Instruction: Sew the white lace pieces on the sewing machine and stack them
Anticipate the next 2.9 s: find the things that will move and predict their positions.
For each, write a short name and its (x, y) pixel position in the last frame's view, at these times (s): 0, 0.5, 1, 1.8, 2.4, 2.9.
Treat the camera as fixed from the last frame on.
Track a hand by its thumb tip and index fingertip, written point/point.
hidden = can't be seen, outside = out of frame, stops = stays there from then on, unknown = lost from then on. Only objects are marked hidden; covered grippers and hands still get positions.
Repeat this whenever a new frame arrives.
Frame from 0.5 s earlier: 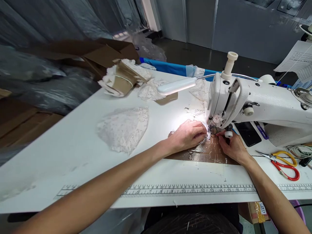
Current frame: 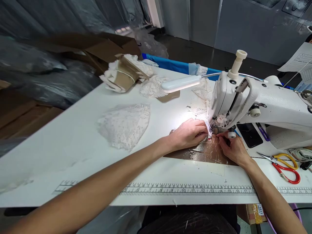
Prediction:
left hand: (206, 133)/(206, 136) (206, 132)/(206, 135) (208, 135)/(204, 137) (207, 139)/(207, 140) (206, 142)/(205, 141) (205, 142)/(202, 142)
right hand: (220, 138)/(217, 138) (220, 138)/(217, 137) (214, 142)/(208, 135) (219, 138)/(213, 134) (216, 144)/(208, 137) (216, 145)/(208, 137)

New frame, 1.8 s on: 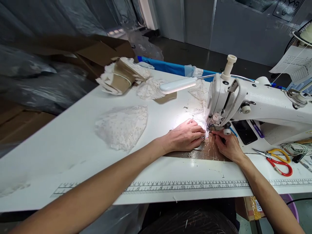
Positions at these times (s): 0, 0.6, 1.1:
right hand: (216, 136)/(210, 133) (213, 142)/(205, 136) (213, 143)/(206, 136)

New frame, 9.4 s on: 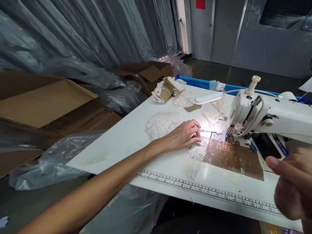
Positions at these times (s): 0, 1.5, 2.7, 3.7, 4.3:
white lace piece: (196, 148) (208, 152) (213, 154) (212, 147) (212, 145)
left hand: (200, 139)/(196, 140) (226, 126)/(224, 127) (225, 151)/(222, 150) (217, 154)/(215, 154) (217, 146)/(216, 148)

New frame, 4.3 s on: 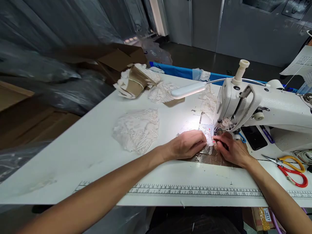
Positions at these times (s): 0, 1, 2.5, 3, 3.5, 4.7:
left hand: (205, 143)/(205, 146) (208, 149)/(207, 150) (206, 147)/(207, 149) (206, 146)/(206, 140) (206, 146)/(205, 142) (208, 148)/(207, 141)
right hand: (217, 144)/(211, 138) (221, 143)/(212, 139) (219, 152)/(208, 151) (217, 154)/(207, 151) stops

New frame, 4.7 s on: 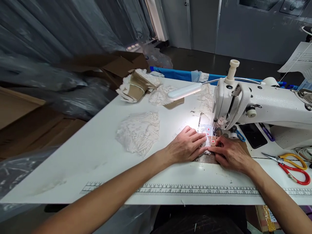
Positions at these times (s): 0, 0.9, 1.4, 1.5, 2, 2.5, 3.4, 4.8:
white lace piece: (199, 142) (199, 143) (199, 142) (200, 142) (200, 142) (202, 138) (201, 138) (202, 135)
left hand: (207, 147)/(206, 141) (210, 149)/(207, 140) (205, 140)/(207, 137) (206, 142)/(208, 139) (207, 145)/(209, 140) (209, 139)/(209, 138) stops
right hand: (217, 153)/(206, 151) (217, 153)/(206, 152) (216, 152)/(207, 148) (216, 152)/(207, 148) (215, 153)/(207, 148) (217, 151)/(209, 146) (216, 152)/(208, 148) (220, 150)/(210, 143)

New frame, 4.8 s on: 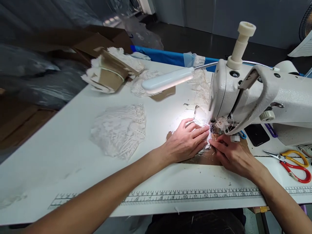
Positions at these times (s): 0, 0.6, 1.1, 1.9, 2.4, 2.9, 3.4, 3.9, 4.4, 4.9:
left hand: (206, 139)/(208, 136) (206, 139)/(207, 136) (206, 139)/(208, 136) (206, 140)/(211, 136) (206, 139)/(208, 133) (206, 139)/(208, 137) (207, 140)/(202, 142) (206, 141)/(203, 140) (205, 141)/(206, 140) (205, 142)/(208, 138)

